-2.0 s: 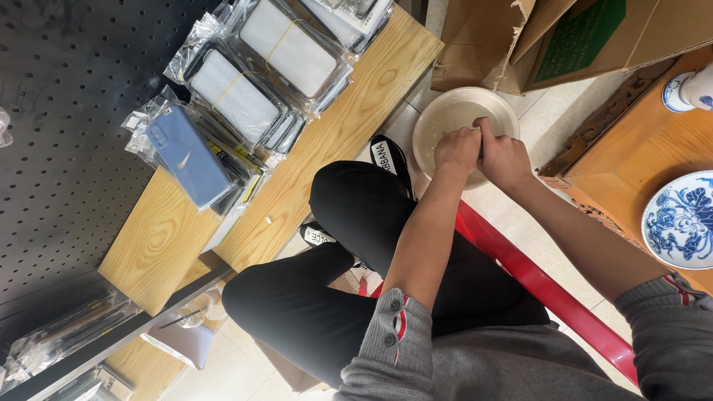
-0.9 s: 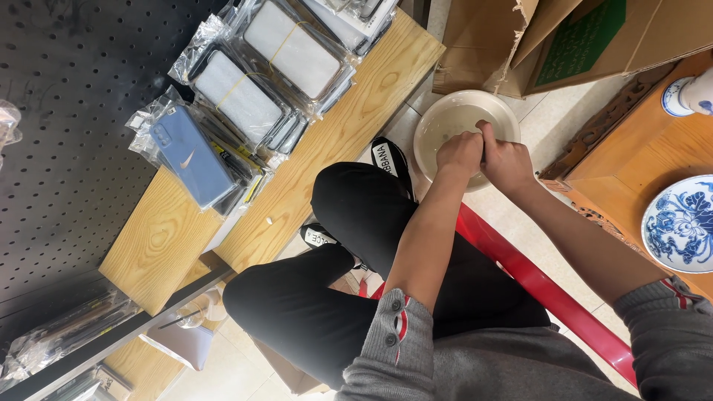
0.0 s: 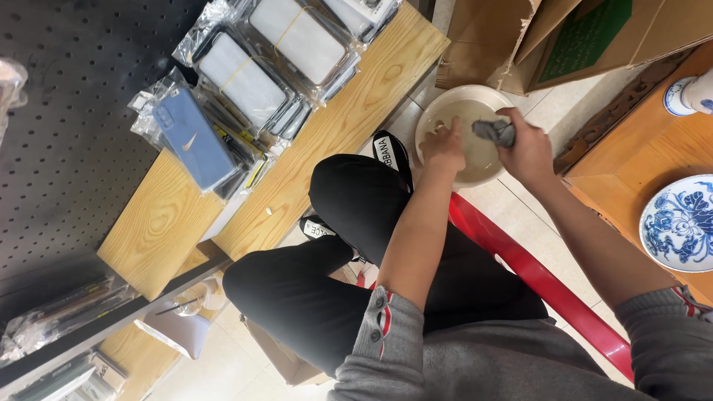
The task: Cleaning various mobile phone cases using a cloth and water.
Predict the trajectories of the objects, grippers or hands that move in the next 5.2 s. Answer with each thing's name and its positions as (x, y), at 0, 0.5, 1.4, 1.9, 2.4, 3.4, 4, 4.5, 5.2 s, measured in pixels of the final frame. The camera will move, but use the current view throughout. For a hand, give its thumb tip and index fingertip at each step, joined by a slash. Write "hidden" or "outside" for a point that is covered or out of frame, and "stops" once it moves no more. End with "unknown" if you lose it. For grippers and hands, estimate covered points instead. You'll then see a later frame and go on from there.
grey cleaning cloth: (495, 133) (485, 145) (309, 261) (314, 271) (317, 273) (333, 271) (329, 269) (318, 281) (323, 262)
left hand: (457, 165)/(456, 128) (476, 146)/(470, 132) (309, 265)/(308, 262) (299, 272)/(303, 275) (300, 272)/(301, 272) (318, 271)/(309, 260) (310, 269)/(316, 271) (288, 292)/(294, 296) (298, 262)/(298, 263)
right hand: (502, 144)/(499, 117) (478, 149)/(486, 136) (314, 277)/(303, 251) (320, 267)/(314, 261) (320, 266)/(319, 260) (318, 274)/(317, 268) (314, 265)/(318, 254) (313, 269)/(322, 253) (314, 254)/(322, 244)

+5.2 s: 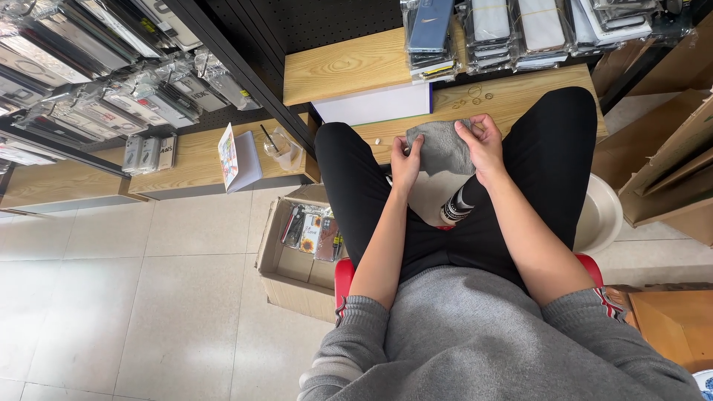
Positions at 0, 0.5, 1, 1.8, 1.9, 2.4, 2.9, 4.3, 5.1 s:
left hand: (421, 138)/(415, 144) (418, 137)/(419, 146) (428, 127)/(422, 139) (418, 134)/(403, 137) (423, 136)/(397, 131) (424, 148)/(419, 139) (420, 141)/(412, 142) (422, 138)/(420, 140) (436, 155)/(418, 143)
right hand: (455, 123)/(465, 122) (458, 121)/(462, 117) (461, 119)/(461, 115) (457, 125)/(458, 118) (452, 131)/(455, 120) (455, 137)/(458, 129) (456, 130)/(464, 129) (447, 127)/(450, 134) (444, 152)/(448, 136)

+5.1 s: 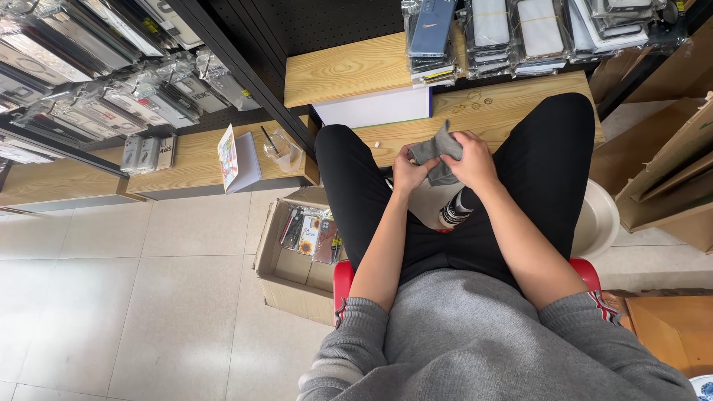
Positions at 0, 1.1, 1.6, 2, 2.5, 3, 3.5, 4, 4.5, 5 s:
grey cleaning cloth: (437, 154) (433, 156) (427, 149) (422, 151) (421, 137) (462, 142) (458, 142) (459, 144) (462, 140) (461, 147)
blue phone case in clear wrapper: (432, 26) (432, 26) (432, 26) (432, 26) (432, 26) (432, 26) (438, 22) (436, 26) (427, 24) (393, 135)
left hand: (437, 159)/(420, 146) (422, 138)/(427, 141) (410, 139)/(408, 130) (407, 139)/(405, 132) (427, 144)/(420, 131) (435, 75)/(427, 67) (429, 49)/(411, 52) (420, 46)/(416, 47) (414, 54)/(401, 49) (396, 143)/(382, 134)
right hand: (446, 155)/(450, 139) (447, 163)/(432, 150) (446, 136)/(445, 131) (423, 169)/(428, 150) (452, 124)/(435, 136) (459, 132)/(467, 132) (455, 135)/(464, 134) (455, 137)/(464, 139) (457, 136)/(471, 142) (467, 151)/(470, 136)

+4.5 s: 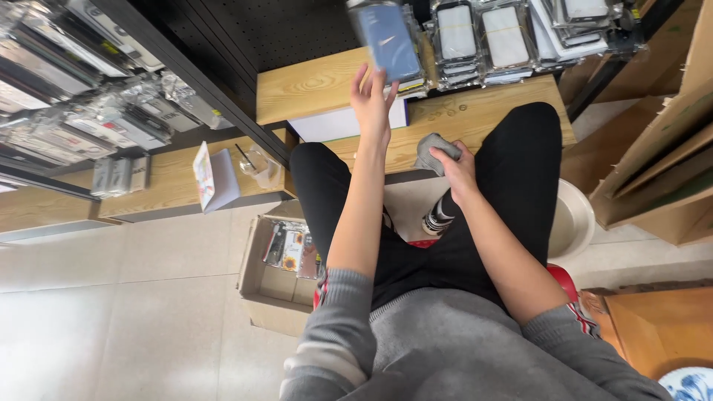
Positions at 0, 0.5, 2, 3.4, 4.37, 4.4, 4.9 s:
grey cleaning cloth: (436, 151) (435, 158) (401, 189) (403, 183) (403, 195) (404, 193) (431, 163)
blue phone case in clear wrapper: (390, 41) (365, 153) (384, 162) (379, 158) (399, 168) (401, 168) (415, 188)
left hand: (380, 71)/(368, 65) (368, 161)/(355, 150) (370, 156)/(395, 154) (359, 159)/(384, 153) (371, 161)/(403, 155) (373, 162)/(405, 156) (402, 170)/(426, 170)
right hand: (431, 148)/(444, 153) (441, 163)/(443, 147) (403, 197)/(388, 187) (409, 193)/(391, 180) (406, 196)/(395, 188) (406, 195)/(396, 187) (423, 164)/(421, 153)

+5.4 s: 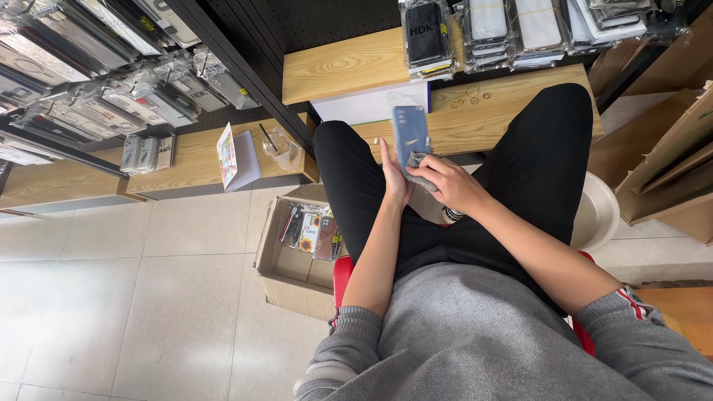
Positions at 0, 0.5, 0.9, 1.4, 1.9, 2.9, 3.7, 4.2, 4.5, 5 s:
grey cleaning cloth: (420, 173) (443, 150) (448, 148) (462, 138) (455, 143) (470, 136) (453, 147) (470, 136) (481, 134) (435, 167)
blue phone case in clear wrapper: (412, 139) (424, 141) (438, 147) (446, 163) (430, 145) (435, 149) (437, 147) (451, 168) (446, 157) (428, 146)
left hand: (382, 138)/(411, 132) (404, 133)/(422, 130) (418, 134)/(435, 135) (446, 144)/(441, 150) (432, 141)/(423, 127) (428, 146)/(424, 134) (434, 142)/(428, 131) (458, 165)/(461, 150) (451, 152)/(452, 140) (404, 129)/(424, 130)
right hand: (424, 181)/(415, 175) (444, 158)/(434, 147) (445, 150)/(440, 141) (455, 133)/(454, 124) (446, 138)/(445, 133) (461, 128)/(462, 126) (445, 144)/(445, 137) (461, 127)/(465, 125) (471, 123)/(479, 124) (425, 171)/(428, 165)

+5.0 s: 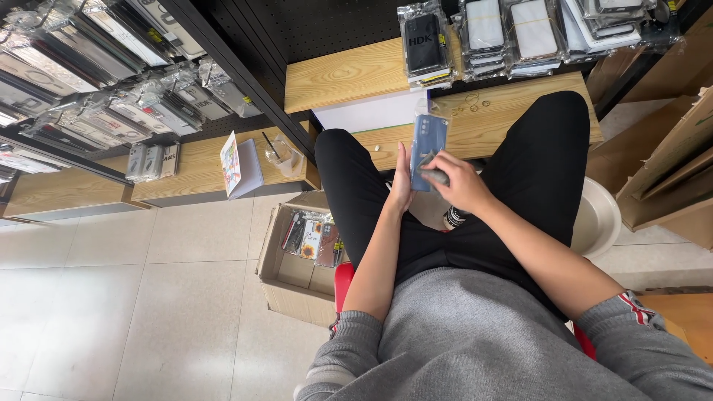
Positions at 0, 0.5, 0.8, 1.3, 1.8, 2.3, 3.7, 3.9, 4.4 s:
grey cleaning cloth: (435, 173) (451, 155) (438, 166) (433, 172) (440, 162) (452, 156) (429, 174) (438, 166) (427, 174)
blue phone case in clear wrapper: (428, 151) (435, 154) (432, 155) (429, 153) (428, 153) (433, 156) (428, 154) (434, 159) (410, 145)
left hand: (403, 135)/(423, 136) (421, 148)/(435, 144) (421, 149)/(431, 149) (415, 148)/(425, 149) (413, 149)/(425, 152) (422, 146)/(430, 147) (413, 151)/(422, 150) (425, 149)/(433, 153) (395, 146)/(410, 145)
right hand: (424, 176)/(428, 171) (440, 153)/(446, 150) (431, 169)/(430, 162) (424, 175)/(423, 170) (434, 164)/(433, 161) (440, 157)/(442, 152) (420, 180)/(419, 177) (428, 168)/(426, 164) (419, 181)/(417, 175)

